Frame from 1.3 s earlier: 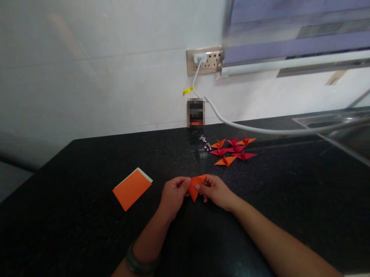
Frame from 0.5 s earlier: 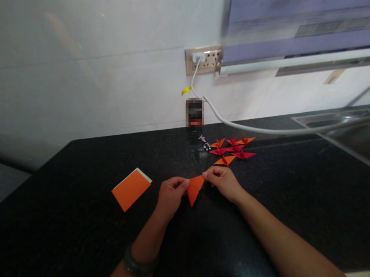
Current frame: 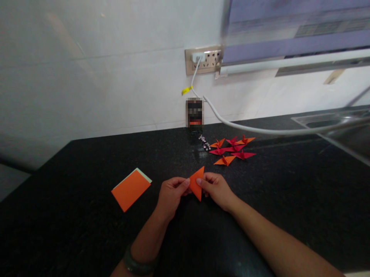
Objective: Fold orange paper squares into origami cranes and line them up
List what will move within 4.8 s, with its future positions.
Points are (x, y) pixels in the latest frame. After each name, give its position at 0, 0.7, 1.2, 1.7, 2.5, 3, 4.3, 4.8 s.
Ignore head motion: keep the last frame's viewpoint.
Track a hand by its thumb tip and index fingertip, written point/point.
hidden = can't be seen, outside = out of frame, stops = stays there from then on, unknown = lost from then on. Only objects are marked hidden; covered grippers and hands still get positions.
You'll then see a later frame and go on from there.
left hand: (191, 180)/(192, 184) (189, 178)/(193, 185) (188, 177)/(190, 184) (193, 180)/(198, 195) (192, 180)/(193, 193) (191, 178)/(191, 185) (191, 179)/(192, 191) (195, 181)/(195, 193)
right hand: (195, 180)/(200, 188) (197, 184)/(195, 182) (197, 182)/(197, 182) (201, 187)/(199, 188) (199, 180)/(197, 177) (195, 182)/(199, 183) (195, 188)/(200, 192) (192, 189)/(193, 188)

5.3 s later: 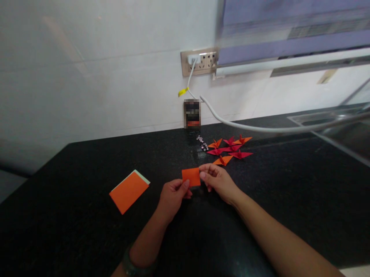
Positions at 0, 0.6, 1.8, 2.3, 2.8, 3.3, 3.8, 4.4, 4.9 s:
folded orange origami paper: (191, 177) (194, 189) (189, 181) (191, 185) stops
left hand: (191, 180)/(191, 191) (195, 187)/(195, 191) (186, 178)/(185, 174) (187, 178)/(190, 175) (186, 180)/(190, 178) (187, 183)/(190, 181) (187, 180)/(189, 181) (189, 180)/(189, 180) (179, 172)/(191, 183)
right hand: (200, 173)/(200, 172) (196, 179)/(198, 189) (194, 182)/(196, 181) (197, 180)/(192, 177) (197, 187)/(187, 184) (198, 191)/(187, 189) (196, 178)/(196, 181) (192, 187)/(200, 192) (193, 187)/(202, 192)

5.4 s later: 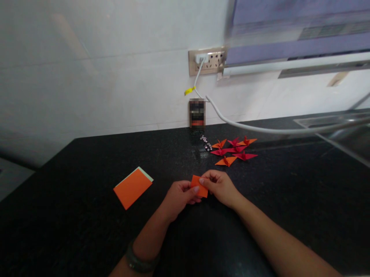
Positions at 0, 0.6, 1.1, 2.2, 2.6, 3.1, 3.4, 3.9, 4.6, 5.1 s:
folded orange origami paper: (199, 186) (190, 179) (196, 181) (199, 183) (197, 184) (199, 182) (198, 182) (197, 184) (195, 178) (195, 178)
left hand: (201, 188)/(202, 191) (190, 177)/(194, 180) (195, 180)/(200, 183) (193, 179)/(197, 188) (198, 183)/(197, 189) (194, 181)/(196, 188) (192, 179)/(194, 188) (192, 178)/(194, 177) (193, 180)/(191, 175) (198, 183)/(197, 178)
right hand: (199, 179)/(202, 183) (200, 188)/(194, 181) (202, 179)/(199, 182) (199, 182)/(202, 188) (197, 183)/(198, 189) (196, 184)/(198, 188) (195, 183)/(196, 190) (202, 183)/(193, 182) (201, 181)/(197, 184) (201, 180)/(199, 184)

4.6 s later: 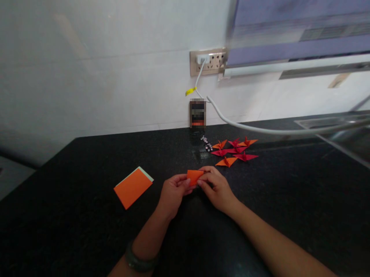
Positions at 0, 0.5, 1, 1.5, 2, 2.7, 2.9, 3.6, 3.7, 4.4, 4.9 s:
folded orange origami paper: (195, 178) (195, 178) (198, 180) (199, 182) (198, 179) (197, 186) (196, 186) (194, 190) stops
left hand: (193, 180)/(192, 176) (198, 183)/(197, 179) (198, 185)/(199, 182) (196, 184)/(194, 179) (188, 175)/(195, 177) (195, 181)/(200, 180) (194, 180)/(199, 180) (192, 181)/(195, 181) (191, 179)/(195, 182) (192, 179)/(193, 180) (194, 179)/(193, 185)
right hand: (201, 181)/(198, 184) (201, 181)/(199, 185) (197, 183)/(199, 170) (195, 188)/(199, 190) (194, 184)/(195, 185) (199, 181)/(197, 174) (197, 182)/(196, 178) (200, 191)/(190, 190) (199, 192)/(191, 191) (196, 185)/(197, 190) (195, 187)/(198, 192)

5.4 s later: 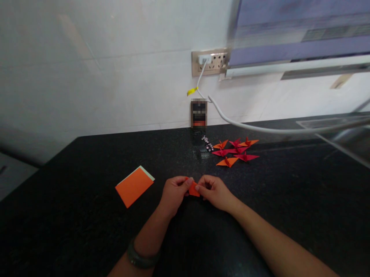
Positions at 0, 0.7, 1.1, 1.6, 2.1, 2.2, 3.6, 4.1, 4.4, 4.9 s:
left hand: (195, 178)/(195, 185) (197, 183)/(198, 189) (195, 181)/(196, 188) (194, 179)/(197, 185) (193, 178)/(194, 183) (195, 180)/(194, 182) (198, 183)/(197, 180) (197, 186)/(195, 185) (196, 181)/(198, 183) (196, 182)/(196, 180)
right hand: (195, 186)/(199, 190) (193, 190)/(199, 197) (195, 189)/(201, 201) (193, 191)/(200, 195) (197, 181)/(202, 194) (198, 180)/(201, 191) (197, 183)/(198, 181) (199, 187)/(200, 188) (201, 186)/(201, 188) (196, 184)/(196, 183)

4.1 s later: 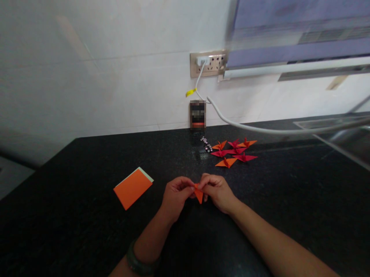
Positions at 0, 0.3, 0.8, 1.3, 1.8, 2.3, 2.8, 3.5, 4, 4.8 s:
folded orange origami paper: (198, 192) (198, 189) (196, 183) (196, 189) (196, 191) (195, 193) (196, 187) (196, 185) (197, 182) (193, 181)
left hand: (196, 188)/(194, 186) (195, 182)/(197, 184) (195, 184)/(195, 181) (194, 183)/(195, 184) (194, 183)/(195, 185) (193, 184)/(193, 189) (199, 186)/(200, 192) (201, 188)/(198, 194) (199, 186)/(199, 187) (192, 180)/(192, 181)
right hand: (198, 188)/(199, 189) (200, 187)/(200, 189) (195, 185)/(196, 184) (197, 185)/(197, 188) (196, 186)/(196, 187) (197, 186)/(198, 193) (197, 183)/(197, 186) (196, 182)/(198, 188) (200, 177)/(201, 184) (198, 184)/(196, 179)

